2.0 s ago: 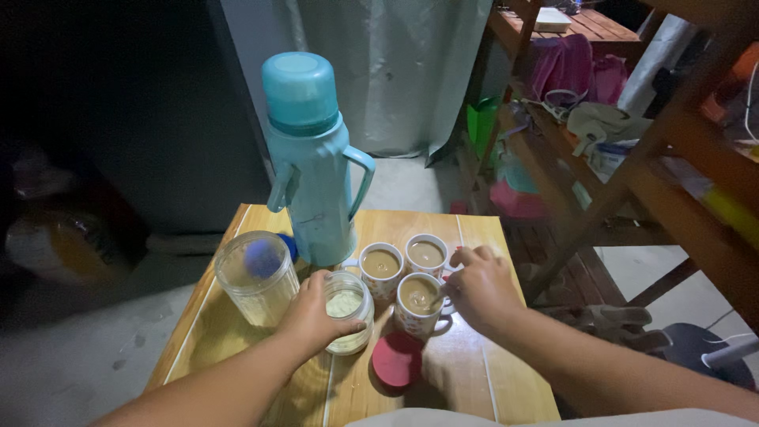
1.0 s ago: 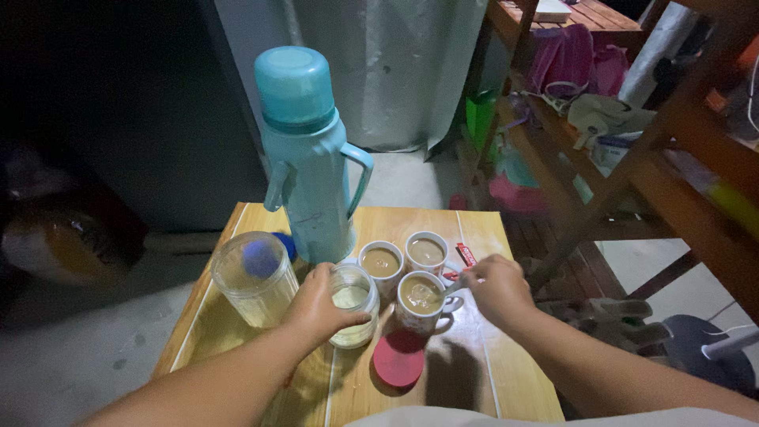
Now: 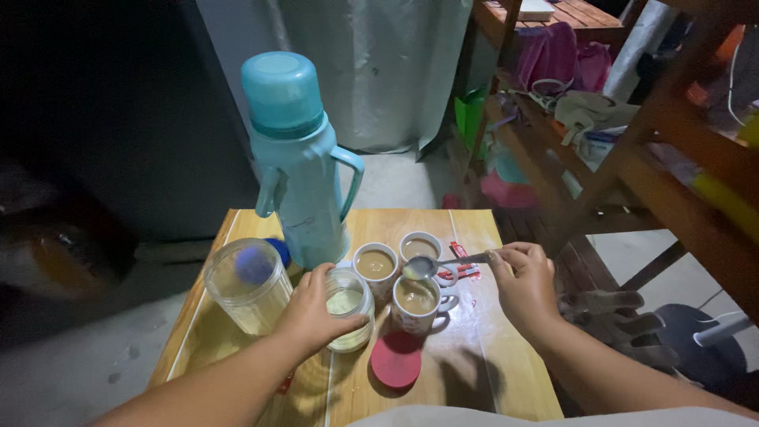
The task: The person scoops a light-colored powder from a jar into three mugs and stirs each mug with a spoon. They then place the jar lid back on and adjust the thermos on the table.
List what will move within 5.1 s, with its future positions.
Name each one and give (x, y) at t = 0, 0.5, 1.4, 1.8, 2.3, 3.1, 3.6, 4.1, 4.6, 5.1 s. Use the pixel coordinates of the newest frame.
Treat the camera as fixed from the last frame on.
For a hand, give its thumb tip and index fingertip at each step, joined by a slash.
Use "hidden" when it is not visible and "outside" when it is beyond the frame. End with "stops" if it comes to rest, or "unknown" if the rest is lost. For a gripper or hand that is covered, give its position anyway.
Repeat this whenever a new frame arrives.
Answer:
metal spoon: (448, 262) (443, 271) (419, 287) (421, 288) (418, 283) (431, 285) (431, 283) (431, 282) (428, 286) (419, 286)
right hand: (491, 257)/(492, 258) (483, 261)/(484, 260) (433, 285)/(430, 277) (429, 282)/(432, 278) (424, 282)/(427, 276) (438, 280)/(438, 278) (439, 281)/(436, 274) (437, 277)/(435, 276) (432, 281)/(430, 273) (422, 287)/(423, 281)

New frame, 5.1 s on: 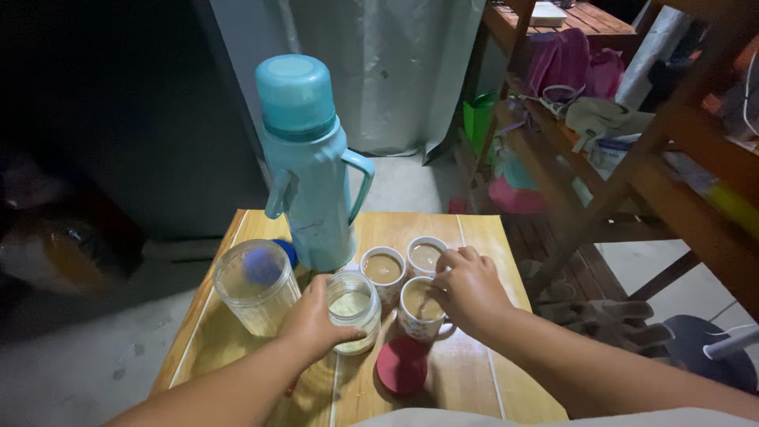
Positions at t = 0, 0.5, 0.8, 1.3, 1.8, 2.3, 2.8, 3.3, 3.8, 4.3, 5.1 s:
metal spoon: (428, 294) (462, 286) (464, 284) (463, 280) (442, 291) (465, 265) (436, 258) (434, 255) (437, 257) (452, 244) (367, 297)
left hand: (363, 333)/(330, 279) (362, 336)/(329, 282) (361, 335)/(328, 280) (362, 335)/(328, 279) (361, 334)/(330, 280) (369, 329)/(329, 258) (372, 319)/(339, 271) (372, 318)/(337, 271) (372, 322)/(337, 274) (370, 323)/(338, 272) (346, 344)/(335, 286)
right hand: (431, 295)/(432, 290) (481, 271)/(484, 283) (500, 271)/(499, 285) (477, 275)/(480, 273) (452, 286)/(454, 284) (501, 246)/(508, 248) (444, 258)/(445, 254) (441, 254)/(440, 251) (442, 255)/(446, 254) (468, 241)/(467, 235) (384, 272)/(389, 272)

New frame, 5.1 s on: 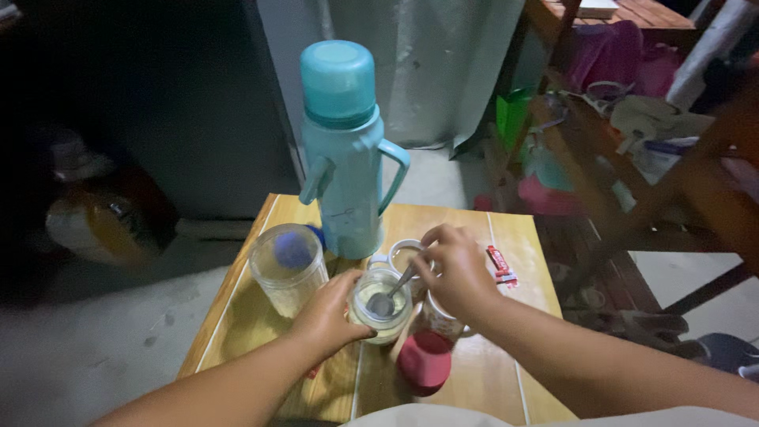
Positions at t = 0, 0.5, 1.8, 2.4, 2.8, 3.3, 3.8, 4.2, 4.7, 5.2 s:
metal spoon: (396, 287) (398, 300) (484, 230) (483, 226) (442, 240) (393, 307) (407, 274) (421, 251) (432, 233) (415, 260)
left hand: (373, 332)/(364, 274) (362, 331)/(358, 274) (396, 315)/(370, 259) (392, 313)/(367, 259) (392, 317)/(369, 259) (389, 327)/(376, 265) (386, 324)/(365, 261) (388, 320)/(367, 260) (384, 317)/(360, 265) (382, 314)/(355, 261)
right hand: (415, 264)/(420, 264) (400, 286)/(409, 289) (505, 225)/(509, 223) (504, 225)/(507, 220) (486, 213)/(488, 216) (400, 298)/(402, 293) (436, 246)/(441, 251) (460, 219)/(465, 225) (455, 232)/(455, 228) (426, 260)/(420, 256)

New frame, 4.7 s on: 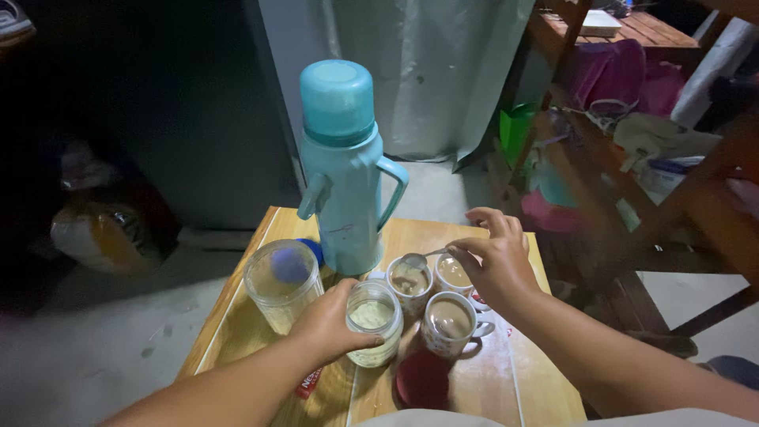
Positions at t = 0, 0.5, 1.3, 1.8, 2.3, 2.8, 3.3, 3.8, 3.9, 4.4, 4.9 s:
metal spoon: (431, 254) (412, 280) (422, 270) (422, 270) (424, 274) (425, 271) (425, 269) (427, 266) (432, 269) (483, 280) (461, 317)
right hand: (454, 254)/(454, 249) (424, 281)/(418, 276) (435, 269)/(428, 267) (433, 268)/(429, 266) (436, 273)/(432, 270) (437, 273)/(430, 268) (436, 275)/(434, 274) (445, 273)/(443, 270) (452, 276)/(449, 271) (530, 268)/(530, 276) (472, 319)/(473, 311)

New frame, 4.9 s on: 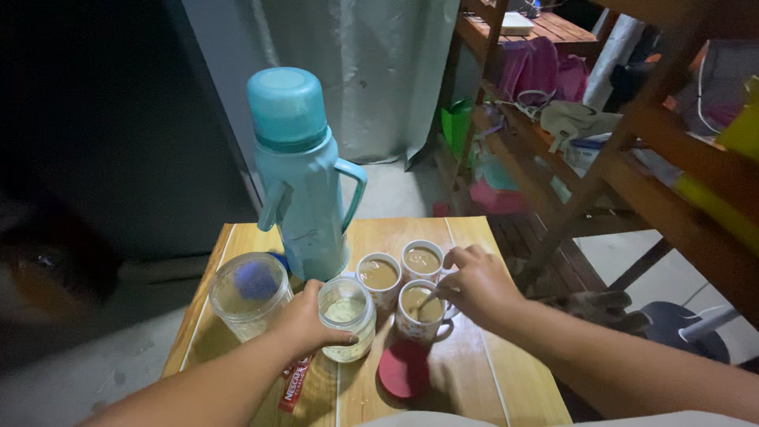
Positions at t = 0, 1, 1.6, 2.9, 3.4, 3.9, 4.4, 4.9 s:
metal spoon: (431, 297) (431, 242) (395, 273) (392, 262) (395, 261) (400, 254) stops
left hand: (352, 341)/(325, 289) (368, 283)/(347, 265) (363, 240)/(359, 258) (365, 250)/(359, 276) (365, 249)/(356, 274) (355, 244)/(353, 267) (355, 245)/(359, 265) (347, 255)/(346, 278)
right hand: (441, 296)/(440, 289) (461, 231)/(466, 230) (401, 277)/(406, 277) (395, 262)/(401, 260) (404, 257)/(407, 258) (410, 253)/(411, 253) (413, 260)/(415, 258) (412, 261)/(415, 261)

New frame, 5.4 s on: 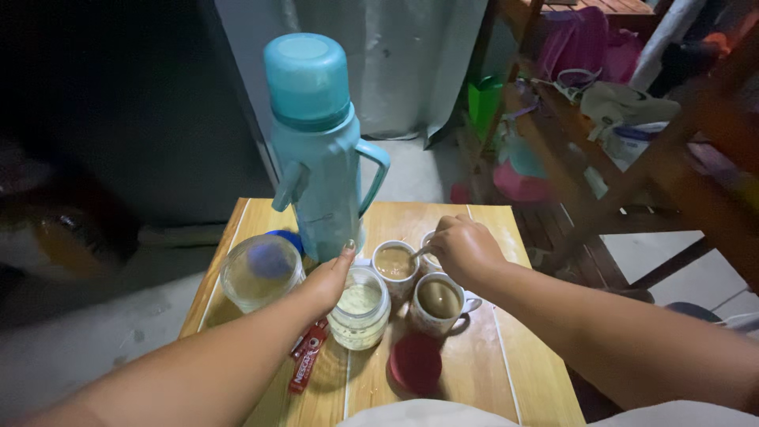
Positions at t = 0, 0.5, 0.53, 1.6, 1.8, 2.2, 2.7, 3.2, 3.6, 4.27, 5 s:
metal spoon: (419, 253) (411, 235) (411, 233) (401, 243) (420, 244) (469, 248) (430, 230) (285, 252) (265, 280) (368, 214) (414, 220)
left hand: (348, 250)/(351, 264) (336, 251)/(346, 265) (337, 249)/(345, 264) (342, 247)/(346, 264) (341, 247)/(345, 263) (349, 251)/(350, 260) (315, 230)/(316, 220) (205, 254)/(221, 261) (208, 258)/(223, 263) (288, 276)/(247, 217) (261, 245)/(234, 223)
right hand: (435, 251)/(431, 251) (433, 229)/(433, 225) (436, 227)/(436, 223) (428, 240)/(421, 236) (447, 238)/(444, 231) (508, 232)/(511, 231) (488, 204)/(487, 210) (302, 235)/(307, 234) (274, 274)/(277, 274) (420, 184)/(427, 187) (452, 205)/(453, 206)

